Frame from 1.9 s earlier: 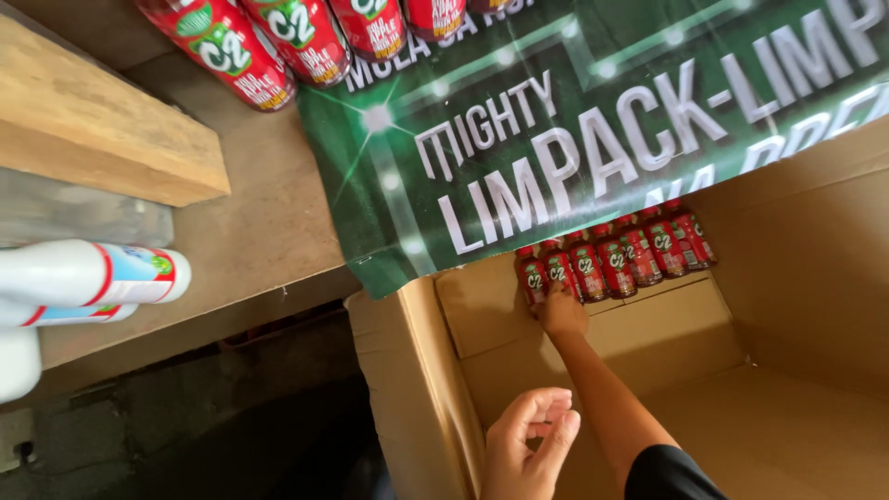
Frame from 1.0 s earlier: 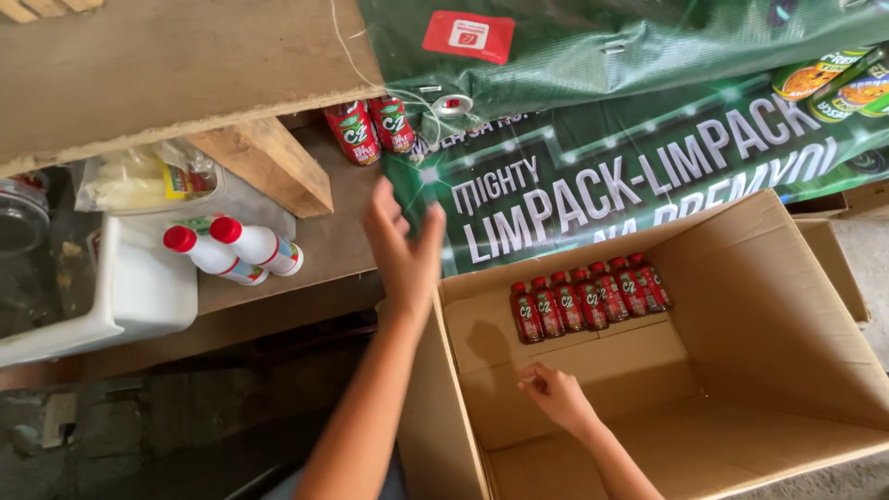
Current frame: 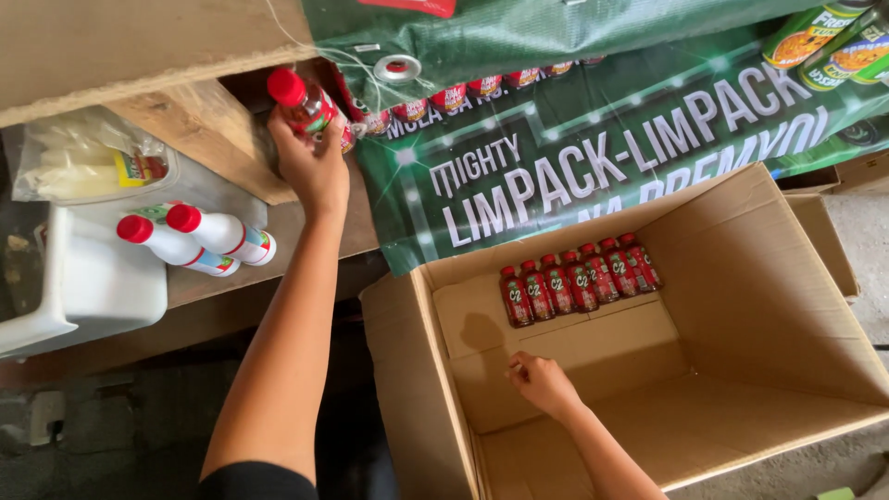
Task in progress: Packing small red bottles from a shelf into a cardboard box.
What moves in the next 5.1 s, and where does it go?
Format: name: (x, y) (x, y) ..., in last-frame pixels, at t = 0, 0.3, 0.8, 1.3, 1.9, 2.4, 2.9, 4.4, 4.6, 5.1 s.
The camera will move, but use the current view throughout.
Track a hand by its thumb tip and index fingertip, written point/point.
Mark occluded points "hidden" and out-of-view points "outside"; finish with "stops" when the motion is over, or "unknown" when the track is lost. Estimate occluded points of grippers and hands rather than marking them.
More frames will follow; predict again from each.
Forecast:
small red C2 bottle: (310, 111) (366, 192) (491, 317) (508, 306) (495, 293) (493, 291) (492, 299) stops
small red C2 bottle: (365, 119) (365, 119) (365, 119) (365, 119) (365, 119) (365, 119) (365, 119) (361, 128) (373, 172) (477, 310)
left hand: (342, 121)/(294, 101) (394, 210)/(353, 184) (511, 334)/(488, 303) (488, 326)/(481, 307) (475, 334)/(474, 325) (471, 333)/(472, 324) (471, 333)/(469, 320) (380, 132)/(338, 110) (393, 197)/(356, 172) (489, 338)/(468, 305)
right hand: (510, 374)/(513, 364) (512, 349)/(509, 336) (494, 352)/(516, 304) (501, 328)/(524, 300) (482, 310)/(515, 304) (488, 310)/(512, 293) (496, 328)/(501, 319) (525, 363)/(526, 355) (518, 351)/(519, 342) (479, 358)/(489, 308)

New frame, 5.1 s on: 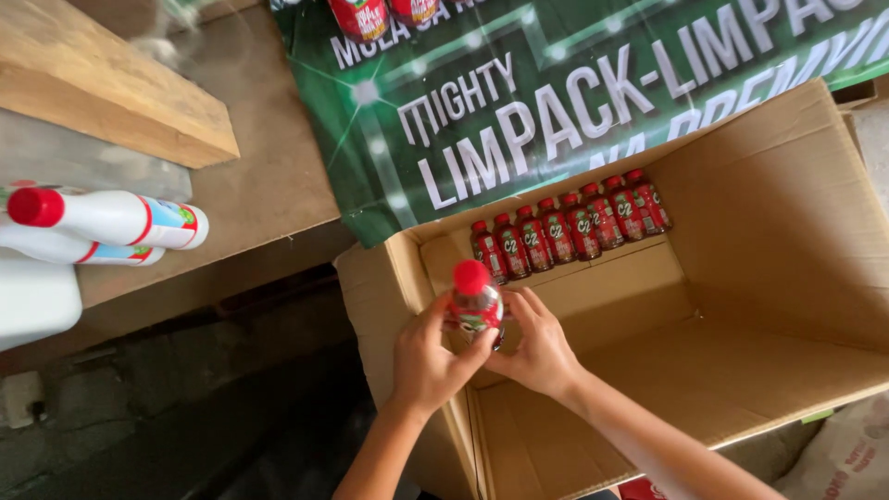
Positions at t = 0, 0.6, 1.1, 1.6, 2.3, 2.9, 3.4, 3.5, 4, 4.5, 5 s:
small red C2 bottle: (475, 303) (494, 265) (474, 261) (463, 270) stops
small red C2 bottle: (361, 17) (361, 17) (361, 17) (361, 17) (361, 17) (361, 17) (373, 65) (371, 68) (368, 82) (490, 342) (485, 289)
left hand: (492, 332)/(465, 293) (480, 318)/(473, 304) (470, 322)/(466, 310) (469, 327)/(464, 319) (477, 320)/(472, 315) (381, 125)/(327, 95) (376, 49)/(338, 32) (368, 44)/(336, 24) (402, 95)/(361, 64) (519, 359)/(488, 317) (490, 374)/(485, 359)
right hand: (481, 348)/(489, 291) (489, 299)/(511, 287) (469, 289)/(493, 275) (478, 304)/(488, 296) (496, 347)/(501, 339) (520, 346)/(523, 342) (517, 346)/(522, 342) (517, 346)/(523, 343) (516, 344)/(521, 339) (499, 379)/(512, 324) (491, 324)/(506, 302)

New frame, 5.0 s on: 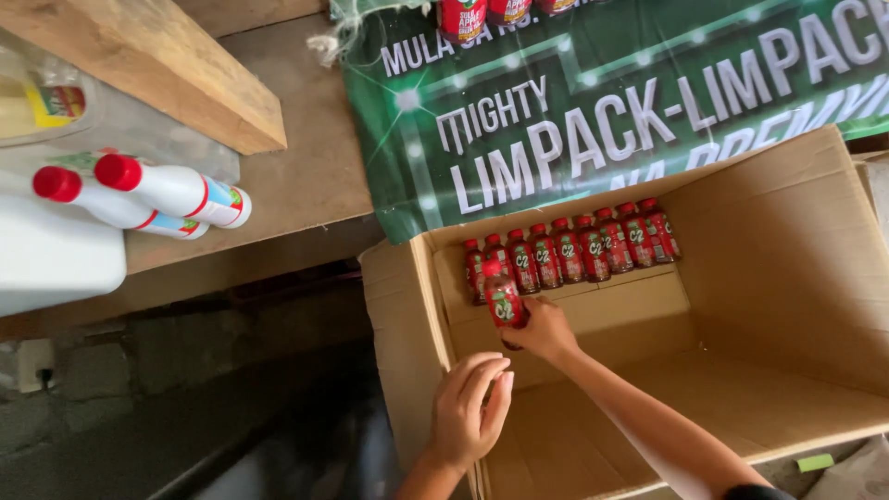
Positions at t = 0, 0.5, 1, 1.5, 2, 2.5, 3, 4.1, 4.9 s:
small red C2 bottle: (503, 294) (460, 265) (451, 264) (463, 298) stops
small red C2 bottle: (463, 17) (463, 17) (463, 17) (463, 17) (463, 17) (463, 38) (425, 42) (710, 320) (718, 306)
left hand: (507, 376)/(503, 360) (485, 371)/(487, 362) (481, 371)/(483, 365) (483, 361)/(484, 357) (477, 238)/(455, 213) (473, 30)/(445, 11) (431, 44)/(375, 5) (666, 335)/(649, 332) (668, 327)/(656, 328)
right hand: (503, 331)/(520, 311) (452, 293)/(476, 288) (450, 287)/(469, 272) (477, 342)/(480, 331) (571, 384)/(578, 373) (566, 379)/(570, 374) (567, 383)/(570, 380) (782, 387)/(783, 378) (772, 401)/(787, 393)

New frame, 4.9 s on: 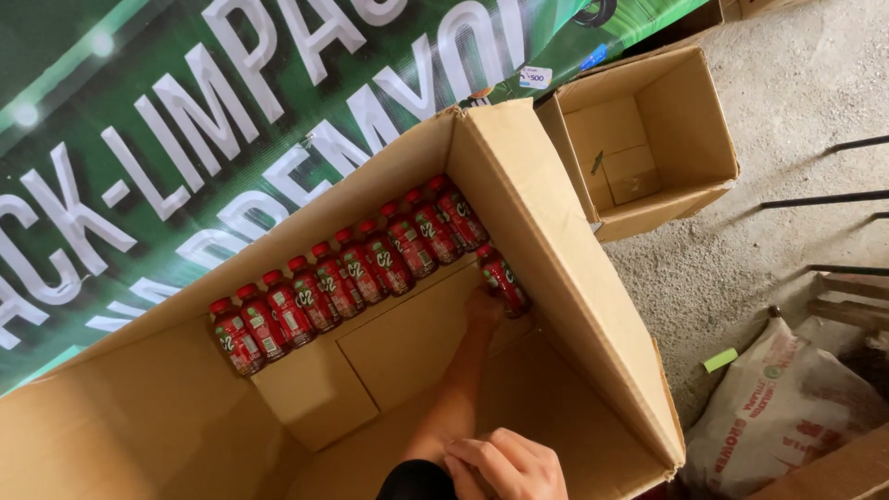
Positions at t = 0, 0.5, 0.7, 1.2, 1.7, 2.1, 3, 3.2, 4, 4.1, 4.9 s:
small red C2 bottle: outside outside outside hidden hidden hidden (312, 359) (421, 329) (483, 294) stops
left hand: (503, 288)/(497, 289) (499, 311)/(482, 292) (476, 324)/(466, 310) (181, 312)/(165, 296) outside outside (369, 361)/(340, 329) (442, 330)/(431, 318) (498, 299)/(473, 297) (496, 297)/(472, 295) (481, 318)/(450, 294)
right hand: (450, 452)/(457, 445) (464, 448)/(463, 435) (468, 435)/(467, 426) (488, 377)/(491, 364) (507, 357)/(514, 347) (505, 357)/(513, 348) (456, 442)/(456, 431) (452, 459)/(452, 448) (457, 438)/(462, 430) (456, 444)/(462, 433) (465, 434)/(464, 423)

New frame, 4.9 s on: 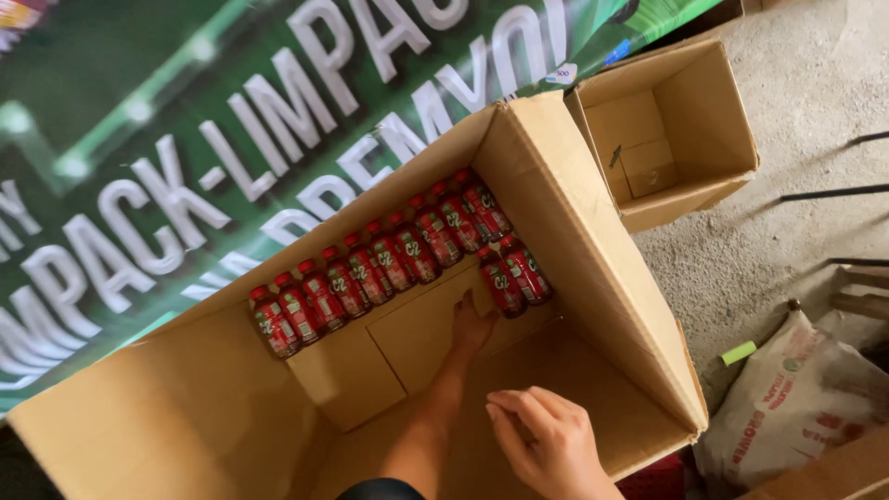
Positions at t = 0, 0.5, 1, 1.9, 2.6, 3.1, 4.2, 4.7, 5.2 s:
small red C2 bottle: hidden hidden hidden outside (436, 332) (470, 306) (463, 302) stops
left hand: (497, 311)/(466, 287) (375, 327)/(367, 309) outside (62, 135)/outside (457, 334)/(441, 315) (489, 314)/(464, 310) (481, 321)/(454, 304) (310, 274)/(287, 265) outside
right hand: (494, 411)/(493, 400) (510, 379)/(512, 371) (522, 356)/(526, 347) (512, 374)/(517, 365) (503, 422)/(503, 411) (491, 431)/(494, 421) (494, 410)/(494, 402) (507, 385)/(509, 374) (521, 372)/(527, 362)

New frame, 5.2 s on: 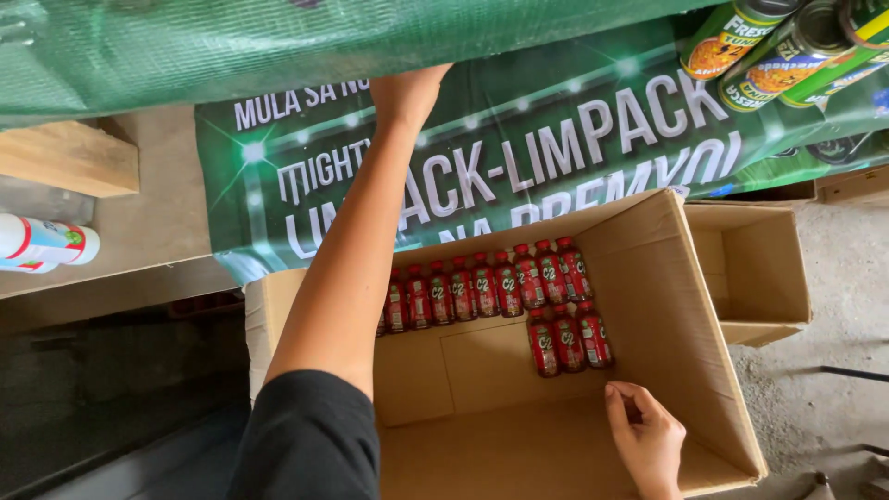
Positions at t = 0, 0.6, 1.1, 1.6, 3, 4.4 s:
small red C2 bottle: (434, 57) (443, 63) (488, 316) (517, 398) (509, 344) (470, 387)
left hand: (457, 41)/(434, 26) (467, 82)/(426, 48) (515, 337)/(495, 292) (541, 441)/(514, 404) (430, 455)/(427, 459) (453, 469)/(449, 476)
right hand: (614, 388)/(617, 383) (594, 398)/(596, 393) (596, 391)/(597, 386) (520, 432)/(533, 384) (503, 353)/(524, 326) (489, 27)/(522, 13)

